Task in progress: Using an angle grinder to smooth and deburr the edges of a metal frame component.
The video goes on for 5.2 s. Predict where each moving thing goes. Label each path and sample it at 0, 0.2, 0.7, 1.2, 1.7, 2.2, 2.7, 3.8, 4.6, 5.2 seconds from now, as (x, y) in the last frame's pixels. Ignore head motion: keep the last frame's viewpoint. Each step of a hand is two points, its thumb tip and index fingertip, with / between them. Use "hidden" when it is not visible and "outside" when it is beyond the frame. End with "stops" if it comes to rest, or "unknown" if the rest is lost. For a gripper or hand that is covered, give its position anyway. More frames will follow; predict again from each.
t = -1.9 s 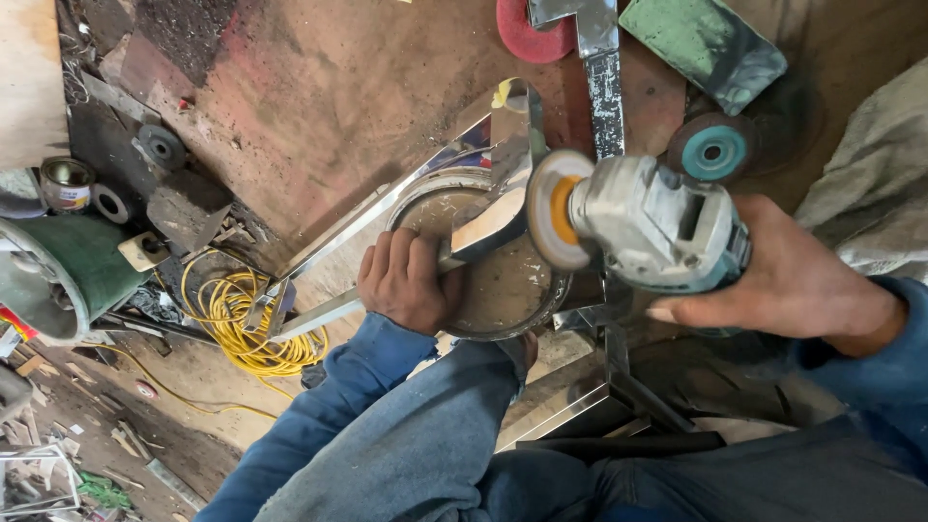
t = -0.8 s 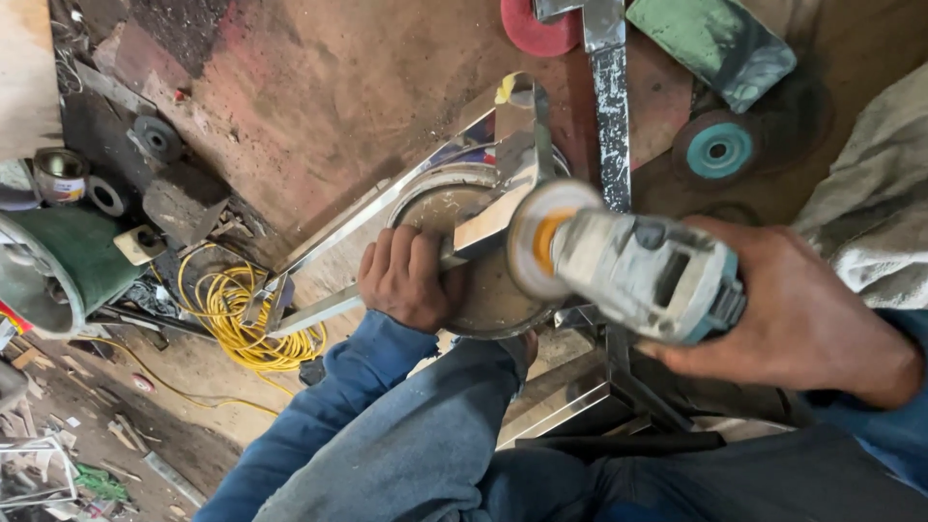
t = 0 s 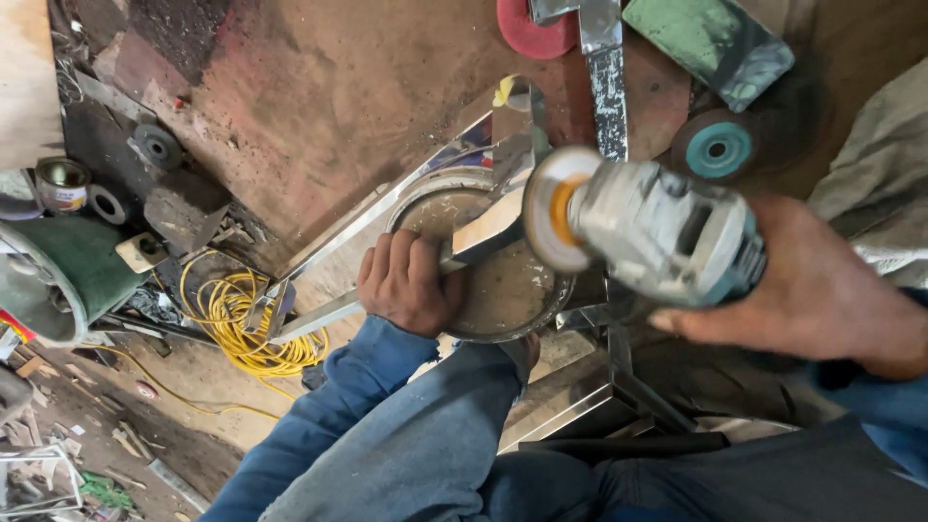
teal and grey angle grinder: (652, 232) (608, 300) (648, 242) (624, 284) (622, 288) (627, 279) (622, 291) (618, 301) (649, 253) (639, 279)
right hand: (663, 343)/(647, 261) (646, 375)/(646, 269) (656, 344)/(641, 247) (658, 368)/(641, 284) (648, 372)/(632, 272) (634, 366)/(624, 271) (635, 377)/(619, 288) (644, 385)/(637, 287) (659, 346)/(647, 259) (658, 368)/(637, 271)

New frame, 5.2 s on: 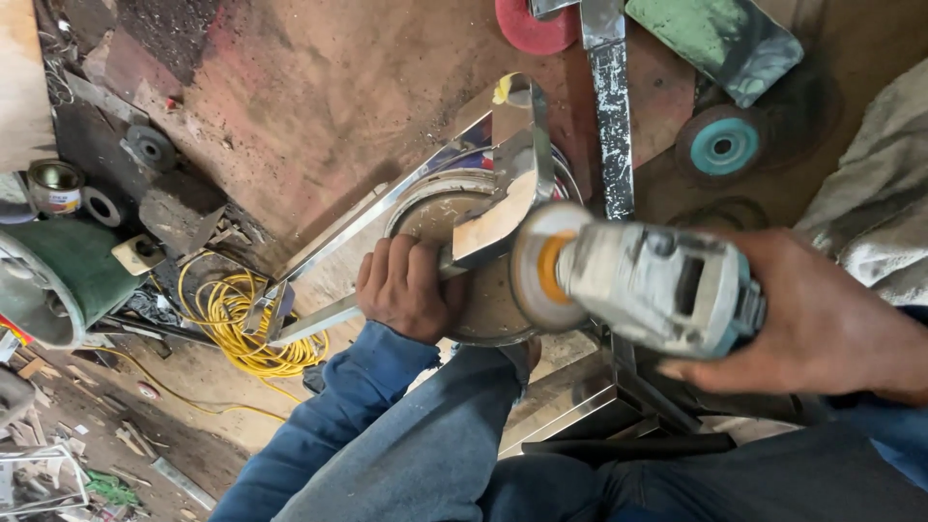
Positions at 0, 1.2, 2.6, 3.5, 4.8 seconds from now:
teal and grey angle grinder: (645, 283) (606, 309) (589, 314) (633, 284) (608, 311)
right hand: (665, 374)/(643, 274) (638, 385)/(645, 275) (629, 380)/(639, 293) (654, 376)/(660, 240) (635, 379)/(645, 270)

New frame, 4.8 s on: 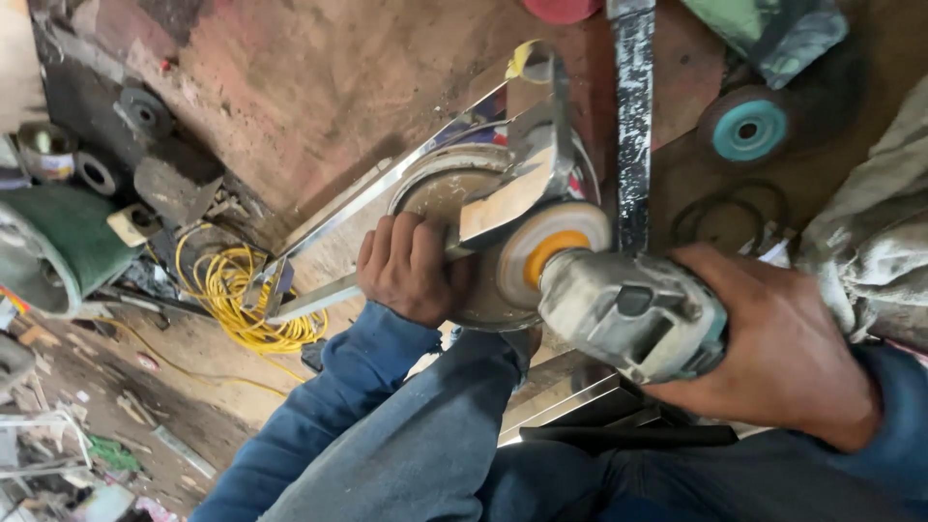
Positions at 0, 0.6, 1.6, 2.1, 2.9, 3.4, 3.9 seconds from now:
teal and grey angle grinder: (621, 304) (605, 337) (620, 313) (633, 319) (594, 319) (588, 331) (836, 234)
left hand: (465, 243)/(439, 234) (466, 240)/(438, 234) (461, 236)/(435, 240) (460, 239)/(435, 242) (442, 243)/(439, 246) (461, 251)/(437, 245) (477, 255)/(449, 236)
right hand: (645, 375)/(663, 263) (634, 401)/(646, 303) (642, 374)/(672, 282) (612, 377)/(662, 303) (578, 388)/(625, 308) (594, 390)/(618, 311) (772, 349)/(823, 225)

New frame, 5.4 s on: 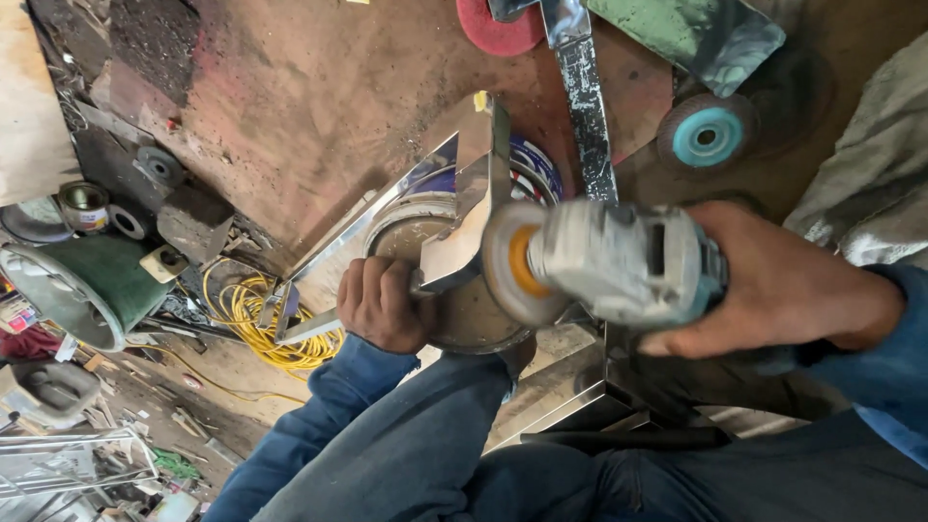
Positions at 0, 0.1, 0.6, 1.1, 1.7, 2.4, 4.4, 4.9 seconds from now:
teal and grey angle grinder: (616, 264) (612, 248) (628, 271) (629, 263) (629, 245) (618, 268) (879, 311) (832, 218)
shiny steel frame with curved bracket: (455, 248) (456, 249) (459, 249) (457, 249) (459, 248) (458, 246) (380, 285) (465, 325)
left hand: (422, 281)/(405, 273) (422, 280)/(406, 272) (426, 277)/(409, 271) (425, 277)/(407, 268) (422, 276)/(408, 267) (430, 282)/(409, 270) (344, 303)/(339, 301) (402, 323)/(404, 327)
right hand: (643, 354)/(599, 277) (642, 348)/(603, 287) (669, 359)/(632, 268) (666, 361)/(633, 266) (666, 355)/(647, 264) (645, 362)/(610, 283) (895, 249)/(883, 186) (735, 218)/(803, 186)

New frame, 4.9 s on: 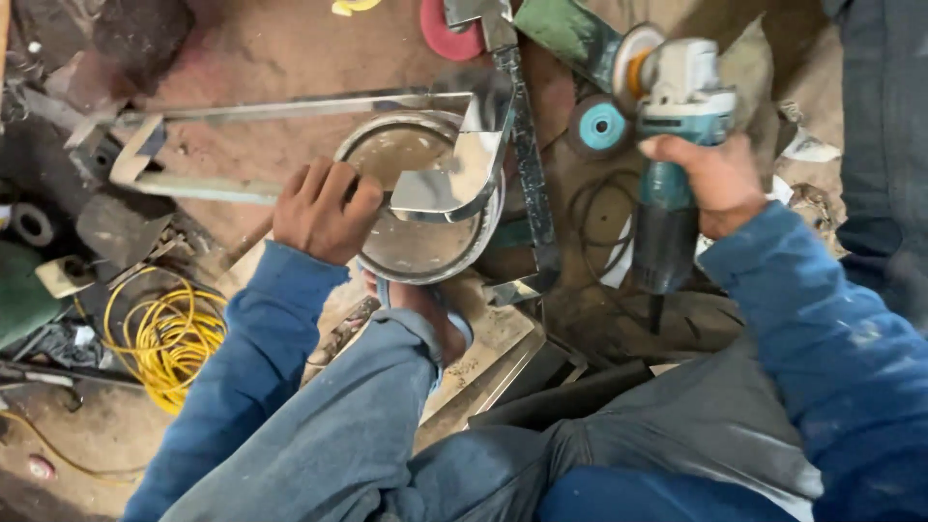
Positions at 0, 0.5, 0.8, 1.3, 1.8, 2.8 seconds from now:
teal and grey angle grinder: (676, 145) (645, 162) (639, 163) (624, 241) (530, 280) (534, 265)
shiny steel frame with curved bracket: (420, 193) (435, 181) (428, 180) (426, 177) (427, 166) (426, 168)
left hand: (367, 183)/(366, 195) (418, 192)/(382, 177) (418, 196)/(377, 179) (411, 185)/(379, 171) (379, 190)/(373, 172) (396, 194)/(376, 175)
right hand: (616, 147)/(656, 134) (622, 135)/(626, 145) (617, 131)/(621, 136) (590, 271)/(597, 230) (499, 323)/(515, 285) (505, 311)/(509, 271)

